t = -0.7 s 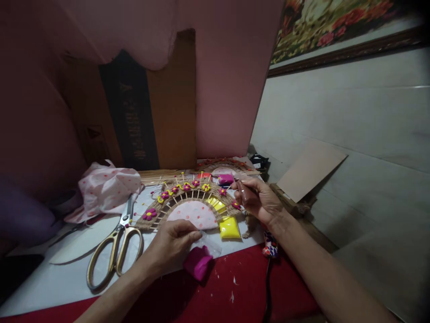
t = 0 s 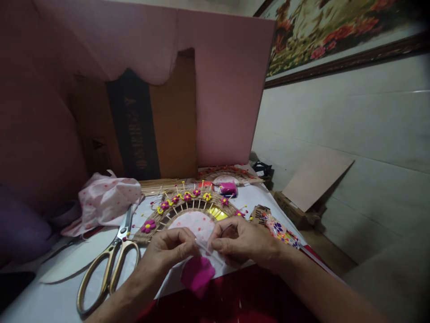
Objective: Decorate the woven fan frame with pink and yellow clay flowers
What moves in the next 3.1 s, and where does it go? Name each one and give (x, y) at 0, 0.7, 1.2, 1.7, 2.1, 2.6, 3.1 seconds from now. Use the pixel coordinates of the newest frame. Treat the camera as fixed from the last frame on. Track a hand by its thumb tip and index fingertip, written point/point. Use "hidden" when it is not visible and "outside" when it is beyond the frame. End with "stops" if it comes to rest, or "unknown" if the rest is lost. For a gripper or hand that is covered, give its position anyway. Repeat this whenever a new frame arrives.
brown clay packet: (230, 233) (223, 243) (223, 244) (225, 245) (223, 246) (226, 249) (221, 258)
clear bag of magenta clay: (198, 270) (193, 271) (192, 271) (199, 266) (202, 265) (207, 249) (204, 255)
left hand: (195, 243)/(191, 257) (192, 238)/(188, 250) (192, 240)/(188, 254) (195, 250)/(201, 254) (195, 259)/(207, 266) (190, 250)/(199, 257) (201, 258)/(202, 264)
right hand: (210, 246)/(213, 250) (207, 255)/(209, 259) (203, 256)/(206, 261) (206, 259)/(213, 261) (206, 258)/(211, 260) (214, 244)/(214, 253) (211, 255)/(208, 264)

